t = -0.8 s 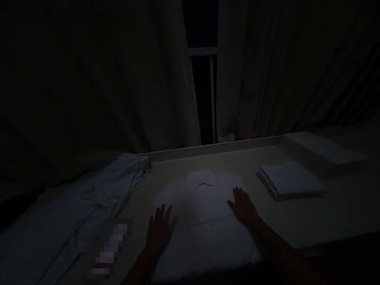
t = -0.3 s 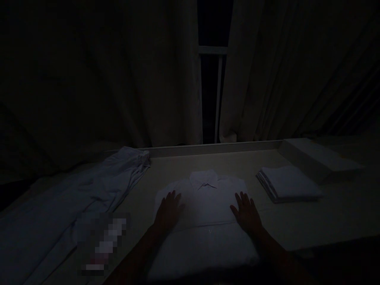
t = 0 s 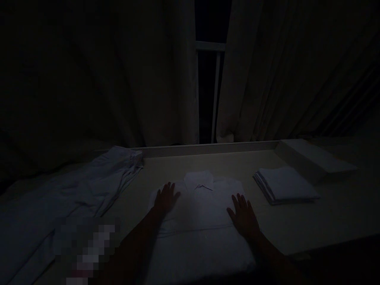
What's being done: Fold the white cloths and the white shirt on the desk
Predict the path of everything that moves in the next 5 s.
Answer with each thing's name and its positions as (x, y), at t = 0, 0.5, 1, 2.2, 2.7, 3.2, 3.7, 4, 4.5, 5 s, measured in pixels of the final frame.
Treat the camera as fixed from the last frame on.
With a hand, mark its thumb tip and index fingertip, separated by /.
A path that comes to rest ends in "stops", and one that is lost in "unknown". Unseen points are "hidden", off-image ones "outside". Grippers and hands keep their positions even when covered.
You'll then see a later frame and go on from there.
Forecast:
left hand: (181, 196)/(175, 186) (164, 185)/(160, 188) unknown

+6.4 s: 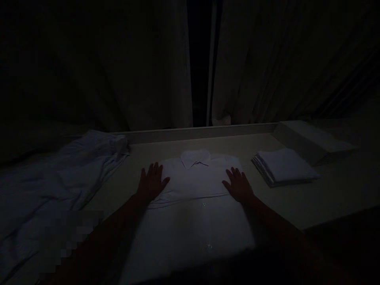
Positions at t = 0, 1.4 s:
left hand: (169, 177)/(164, 166) (155, 264)/(150, 241)
right hand: (224, 182)/(228, 170) (231, 219)/(233, 202)

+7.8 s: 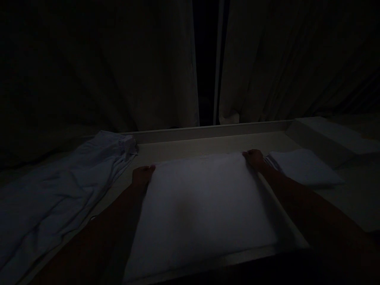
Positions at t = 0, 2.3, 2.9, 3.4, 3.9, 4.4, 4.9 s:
right hand: (243, 155)/(245, 158) (278, 216)/(278, 220) (284, 231)/(288, 235) (297, 242)/(293, 238) (291, 243)/(287, 222) (290, 240)/(285, 220) (290, 239)/(287, 220)

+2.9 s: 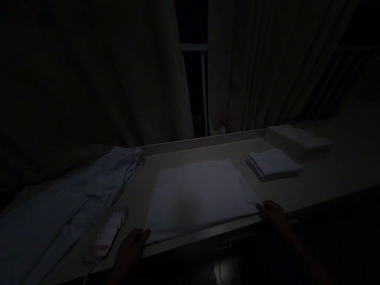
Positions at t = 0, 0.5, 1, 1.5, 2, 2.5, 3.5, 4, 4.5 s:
right hand: (258, 204)/(262, 209) (264, 208)/(264, 208) (262, 211)/(260, 199) (260, 208)/(259, 198) (261, 209)/(261, 199) (260, 205)/(262, 198) (179, 241)/(183, 216) (208, 248)/(210, 222) (247, 232)/(254, 213)

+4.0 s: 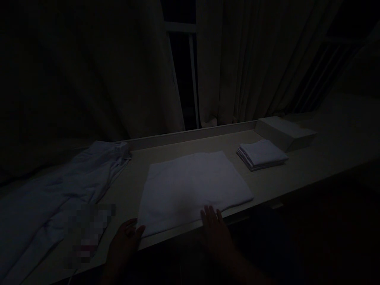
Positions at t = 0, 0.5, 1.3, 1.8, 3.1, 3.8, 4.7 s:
right hand: (199, 236)/(201, 212) (237, 219)/(244, 201) (177, 256)/(179, 227) (238, 217)/(242, 203) (239, 214)/(245, 201) stops

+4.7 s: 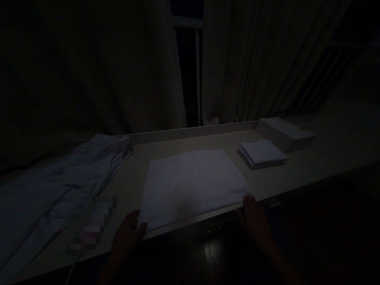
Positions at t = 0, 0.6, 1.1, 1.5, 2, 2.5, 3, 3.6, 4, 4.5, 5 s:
left hand: (145, 221)/(140, 212) (144, 220)/(139, 212) (145, 221)/(139, 212) (145, 220)/(140, 212) (145, 220)/(140, 212) (145, 220)/(140, 212) (145, 220)/(139, 212) (145, 221)/(140, 212) (145, 220)/(140, 212) (145, 220)/(139, 212) (165, 222)/(159, 213)
right hand: (238, 211)/(245, 198) (237, 210)/(242, 198) (204, 225)/(203, 211) (231, 213)/(229, 203) (248, 204)/(249, 198) (249, 203)/(249, 198) (249, 204)/(249, 198) (249, 204)/(249, 198) (249, 204)/(251, 197) (249, 204)/(252, 198) (242, 206)/(242, 198)

